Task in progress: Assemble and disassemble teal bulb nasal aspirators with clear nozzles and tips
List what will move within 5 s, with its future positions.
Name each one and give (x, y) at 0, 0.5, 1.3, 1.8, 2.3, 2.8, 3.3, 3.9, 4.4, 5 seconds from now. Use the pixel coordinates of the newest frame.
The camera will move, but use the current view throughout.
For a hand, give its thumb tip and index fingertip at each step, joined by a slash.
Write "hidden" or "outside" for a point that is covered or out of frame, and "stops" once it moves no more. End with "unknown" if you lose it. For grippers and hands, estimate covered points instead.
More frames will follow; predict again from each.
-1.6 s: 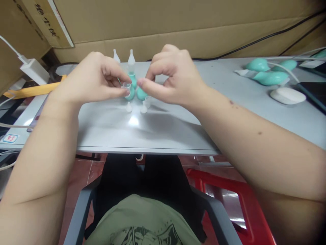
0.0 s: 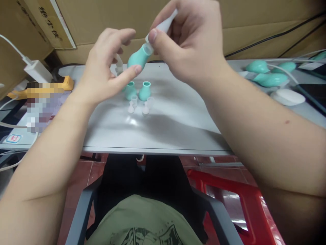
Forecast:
teal aspirator bulb: (138, 60) (147, 66) (168, 81) (163, 92) stops
teal aspirator bulb: hidden hidden hidden hidden hidden hidden hidden hidden (124, 83) (114, 44)
white pointed nozzle tip: (166, 24) (177, 35) (203, 25) (193, 34) (180, 41) (164, 109) stops
clear nozzle connector cup: (150, 43) (161, 49) (190, 39) (177, 55) (153, 50) (153, 54) (159, 62) (160, 79) (163, 100) (164, 100)
white pointed nozzle tip: (118, 60) (118, 60) (118, 60) (118, 60) (118, 60) (118, 60) (118, 60) (118, 60) (122, 60) (134, 12)
clear nozzle connector cup: (120, 69) hidden hidden hidden hidden hidden hidden hidden (123, 70) (124, 29)
left hand: (135, 74)/(141, 39) (153, 69)/(146, 77) (165, 80)/(164, 78) (170, 86)/(167, 76) (152, 55)/(156, 61) (180, 80)/(181, 55) (170, 78)/(172, 63) (154, 89)/(162, 23) (151, 102)/(148, 76) (163, 94)/(156, 71)
right hand: (97, 75)/(117, 55) (157, 46)/(167, 41) (180, 3)/(189, 25) (168, 49)/(183, 41) (168, 36)/(168, 40) (165, 111)/(172, 112) (126, 105)/(125, 82) (156, 80)/(162, 83) (158, 102)/(162, 102) (137, 80)/(144, 64)

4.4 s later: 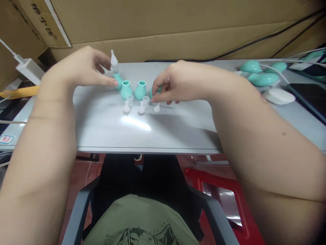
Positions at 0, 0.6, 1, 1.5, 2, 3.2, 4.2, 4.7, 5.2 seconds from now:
teal aspirator bulb: (117, 82) (106, 42) (136, 62) (114, 33) (112, 90) (109, 91) (109, 91) hidden hidden
white pointed nozzle tip: (114, 59) (124, 9) (167, 52) (183, 32) (167, 53) (125, 56) (117, 63) (115, 89) (112, 101)
clear nozzle connector cup: (115, 69) (115, 26) (149, 57) (168, 31) (149, 67) (118, 67) (103, 64) (108, 88) (105, 90)
left hand: (144, 101)/(142, 75) (156, 93)/(150, 70) (144, 72)/(137, 65) (142, 25)/(121, 40) (118, 88)/(115, 85) (126, 82)/(129, 71) (117, 83)/(113, 62) (117, 100)/(115, 95) (114, 101)/(107, 97)
right hand: (152, 101)/(156, 102) (129, 78)/(137, 63) (111, 49)/(132, 55) (168, 18)/(169, 27) (135, 45)/(153, 60) outside/(114, 36) (86, 71)/(98, 79) (114, 86)/(107, 90) (115, 95)/(109, 99)

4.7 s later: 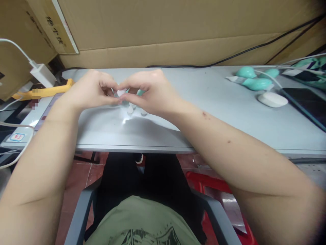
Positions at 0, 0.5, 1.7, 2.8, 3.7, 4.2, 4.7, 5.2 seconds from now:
clear nozzle connector cup: hidden hidden (159, 101) (155, 75) (153, 76) (154, 78) (154, 79) (153, 81)
white pointed nozzle tip: (122, 94) (119, 104) (121, 109) stops
clear nozzle connector cup: (115, 93) (113, 95) hidden (123, 103) (123, 103) hidden hidden hidden
left hand: (123, 103)/(120, 99) (120, 104)/(114, 100) (138, 90)/(143, 94) (154, 86)/(159, 72) (163, 90)/(150, 72) (166, 76)/(158, 78) (170, 71)/(158, 81) (163, 78)/(157, 83)
right hand: (121, 92)/(115, 95) (121, 99)/(116, 102) (161, 101)/(155, 104) (160, 76)/(161, 73) (155, 82)/(159, 82) (155, 79)/(160, 79) (163, 79)/(160, 82) (161, 83)/(162, 79)

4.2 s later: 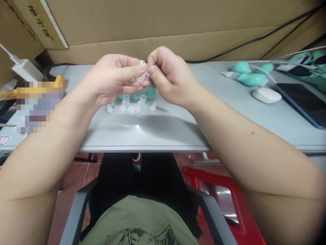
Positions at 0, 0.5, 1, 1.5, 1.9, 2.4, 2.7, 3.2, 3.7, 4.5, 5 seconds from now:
white pointed nozzle tip: (152, 107) (152, 107) (152, 107) (152, 107) (152, 107) (152, 107) (152, 107) (152, 107) (154, 112) (151, 78) (150, 67)
clear nozzle connector cup: (143, 71) (142, 73) (142, 75) (142, 77) (144, 79) (146, 82) (147, 87) (153, 96) (153, 99) (153, 102) (153, 102)
thin clear inner tube: hidden (150, 74) (150, 76) (148, 81) (153, 79) hidden hidden hidden hidden (150, 99) (150, 99)
left hand: (157, 69)/(150, 72) (162, 63)/(149, 76) (154, 72)/(148, 78) (153, 84)/(147, 83) (153, 84)/(148, 83) (152, 89)/(149, 80) (157, 89)/(157, 63) (157, 92)/(151, 96) (160, 113)/(151, 113) (147, 80)/(150, 83) (145, 72)/(146, 77)
right hand: (147, 73)/(152, 74) (155, 73)/(153, 77) (153, 78)/(154, 73) (145, 82)/(151, 80) (154, 86)/(156, 83) (164, 102)/(165, 104) (162, 78)/(160, 76) (134, 92)/(141, 86) (168, 101)/(170, 98) (149, 84)/(152, 78) (150, 65)/(150, 64)

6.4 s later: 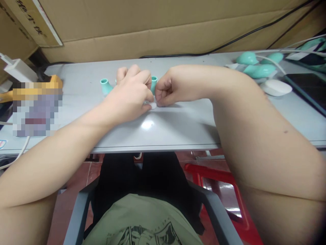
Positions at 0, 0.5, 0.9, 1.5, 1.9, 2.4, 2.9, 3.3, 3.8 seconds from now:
white pointed nozzle tip: (153, 105) (146, 109) (145, 107) (154, 104) (155, 110) stops
white pointed nozzle tip: (139, 107) (139, 107) (139, 106) (140, 104) (145, 76) (146, 73) (149, 59) (148, 54) (148, 55)
left hand: (148, 103)/(149, 106) (131, 112)/(130, 105) (134, 110)/(129, 105) (135, 102)/(131, 106) (142, 76)/(140, 78) (147, 82)/(143, 77) (164, 57)/(152, 58) (159, 54)/(150, 53) (154, 57)/(147, 56)
right hand: (166, 102)/(161, 104) (167, 103)/(165, 103) (151, 109)/(157, 105) (162, 106)/(166, 104) (137, 87)/(143, 76) (139, 74)/(147, 70) (145, 51)/(151, 59) (140, 54)/(155, 54) (121, 48)/(136, 60)

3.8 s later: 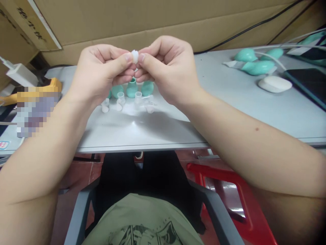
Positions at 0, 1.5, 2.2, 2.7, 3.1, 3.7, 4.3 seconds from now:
white pointed nozzle tip: (135, 56) (132, 106) (128, 107) stops
clear nozzle connector cup: (138, 97) (138, 97) (135, 97) (125, 69) (124, 71) (127, 75) (129, 76)
left hand: (143, 58)/(136, 57) (143, 96)/(142, 91) (124, 93)/(131, 92) (138, 81)/(136, 71) (135, 80)/(134, 76) (137, 87)/(130, 85) (136, 82)/(131, 85)
right hand: (109, 51)/(127, 61) (147, 105)/(144, 109) (145, 98)/(141, 98) (106, 94)/(114, 86) (139, 73)/(141, 77) (134, 79)/(141, 79) (137, 84)/(142, 76)

